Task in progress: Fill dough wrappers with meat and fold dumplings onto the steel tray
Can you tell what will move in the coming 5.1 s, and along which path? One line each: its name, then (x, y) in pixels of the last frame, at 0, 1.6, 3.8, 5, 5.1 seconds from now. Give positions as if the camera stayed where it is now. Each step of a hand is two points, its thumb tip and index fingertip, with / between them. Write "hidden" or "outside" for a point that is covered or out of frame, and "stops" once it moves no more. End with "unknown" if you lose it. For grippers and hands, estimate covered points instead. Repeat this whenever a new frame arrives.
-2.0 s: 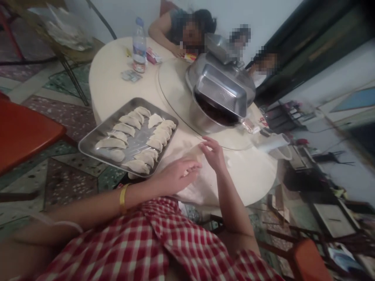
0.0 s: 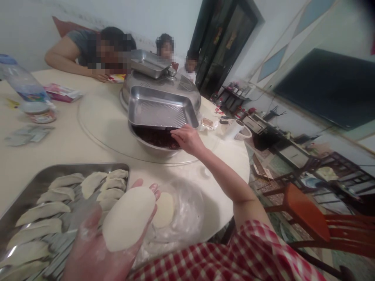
metal spoon: hidden (178, 140) (173, 135) (164, 211) (163, 215)
portion of minced meat filling: hidden hidden (158, 139) (141, 225) (139, 229)
right hand: (172, 135)/(169, 136) (184, 133)/(183, 135) (185, 128)/(187, 131) (200, 202)/(188, 207) (198, 206)/(185, 214)

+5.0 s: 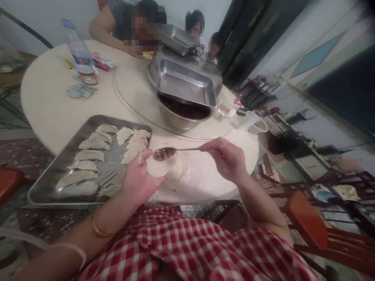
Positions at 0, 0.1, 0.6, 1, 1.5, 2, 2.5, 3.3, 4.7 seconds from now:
round dough wrapper: (161, 164) (161, 165) (159, 165) (159, 166) (162, 167) (155, 160) (153, 161) (154, 158) (155, 162)
metal spoon: (180, 150) (180, 150) (173, 148) (173, 155) (174, 149) (188, 145) (183, 146) (182, 154) (174, 156)
portion of minced meat filling: (163, 154) (163, 154) (156, 150) (156, 158) (163, 159) (156, 154) (152, 157) (157, 158) (153, 156)
left hand: (153, 152)/(169, 144) (156, 153)/(168, 143) (155, 153)/(161, 144) (156, 154)/(161, 148) (158, 157)/(165, 148) (147, 150)/(154, 138) (150, 150)/(157, 140) stops
right hand: (208, 149)/(199, 150) (207, 150)/(196, 152) (201, 148)/(192, 151) (198, 159)/(188, 160) (205, 152)/(198, 151) (217, 154)/(212, 151) (211, 152)/(205, 149) (200, 143)/(199, 147) (201, 169)/(190, 167)

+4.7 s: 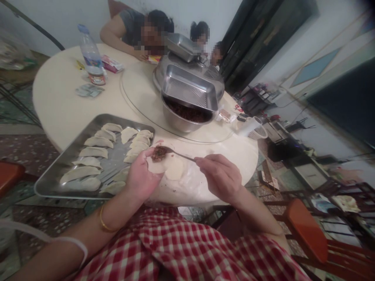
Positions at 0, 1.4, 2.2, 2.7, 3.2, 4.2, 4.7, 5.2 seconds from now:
round dough wrapper: (158, 161) (158, 163) (153, 158) (153, 157) (155, 161) (137, 161) (136, 163) (145, 165)
metal spoon: (179, 155) (175, 160) (191, 150) (188, 154) (180, 153) hidden hidden hidden
portion of minced meat filling: (158, 155) (156, 159) (152, 155) (153, 155) (155, 157) (136, 159) (136, 161) (145, 163)
left hand: (156, 149)/(163, 140) (149, 149)/(161, 139) (147, 147)/(158, 138) (145, 146)/(157, 139) (145, 148)/(159, 140) (123, 147)/(137, 141) (124, 151)/(137, 146) unknown
right hand: (204, 169)/(194, 166) (204, 174)/(193, 172) (218, 162)/(212, 159) (216, 160)/(210, 158) (208, 164)/(200, 160) (206, 115)/(203, 119) (174, 149)/(171, 152) (174, 144)/(173, 147)

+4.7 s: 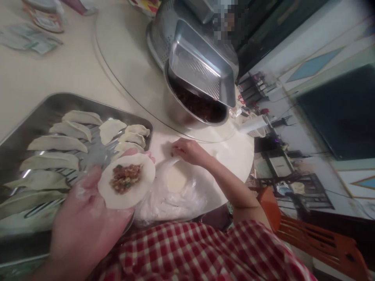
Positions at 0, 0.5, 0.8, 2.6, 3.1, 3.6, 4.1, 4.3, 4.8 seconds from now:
round dough wrapper: (127, 180) (142, 187) (151, 191) hidden (170, 199) (158, 197) (168, 200) (167, 196) (178, 205)
portion of minced meat filling: (125, 177) (141, 183) (151, 187) hidden (169, 196) (157, 194) (168, 194) (169, 191) (178, 200)
right hand: (175, 151)/(171, 153) (178, 148)/(176, 151) (167, 187)/(162, 185) (230, 148)/(225, 152) (247, 177)/(238, 171) (182, 242)/(180, 214) outside/(157, 240) outside/(158, 241) (233, 156)/(227, 156)

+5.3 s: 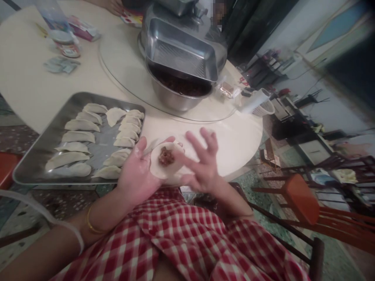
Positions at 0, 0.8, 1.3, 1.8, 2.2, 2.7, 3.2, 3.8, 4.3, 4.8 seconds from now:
round dough wrapper: (166, 159) (162, 164) (163, 165) (161, 164) (163, 164) (162, 164) (161, 162) (151, 151) (154, 156) (150, 151)
portion of minced meat filling: (166, 157) (162, 161) (163, 163) (161, 161) (163, 161) (162, 161) (161, 160) (154, 147) (154, 153) (150, 149)
left hand: (147, 140)/(173, 139) (140, 142)/(172, 144) (142, 140)/(175, 144) (139, 139)/(167, 145) (141, 139)/(168, 146) (141, 139)/(170, 144) (140, 139)/(169, 140) (131, 135)/(161, 135) (132, 135)/(160, 135) (127, 132)/(156, 130)
right hand: (183, 177)/(177, 150) (176, 164)/(164, 149) (175, 166)/(165, 148) (225, 128)/(223, 126) (229, 127)/(226, 130) (181, 166)/(171, 151) (182, 172)/(172, 151) (142, 197)/(140, 170) (168, 162)/(166, 144) (168, 173)/(168, 154)

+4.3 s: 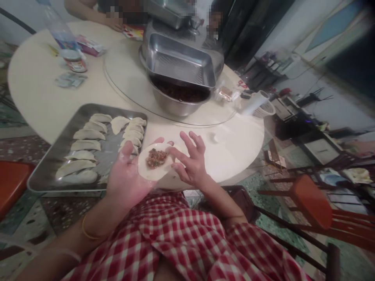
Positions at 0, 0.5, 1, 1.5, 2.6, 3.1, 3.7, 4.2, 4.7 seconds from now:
round dough wrapper: (156, 161) (152, 157) (154, 158) (153, 158) (159, 169) (162, 161) (162, 157) (163, 157) (164, 154)
portion of minced meat filling: (156, 158) (152, 154) (153, 156) (153, 155) (160, 168) (163, 159) hidden hidden hidden
left hand: (134, 142)/(162, 141) (130, 140)/(157, 136) (131, 140)/(159, 137) (135, 141)/(158, 137) (166, 159)/(172, 154) (172, 157)/(173, 154) (166, 152)/(171, 149) (163, 150)/(167, 153) (161, 142)/(165, 134)
right hand: (169, 167)/(167, 149) (170, 177)/(169, 159) (173, 164)/(168, 160) (178, 158)/(173, 149) (158, 183)/(161, 178) (166, 168)/(163, 167) (168, 154)/(166, 153) (166, 154)/(166, 143) (163, 154)/(163, 138)

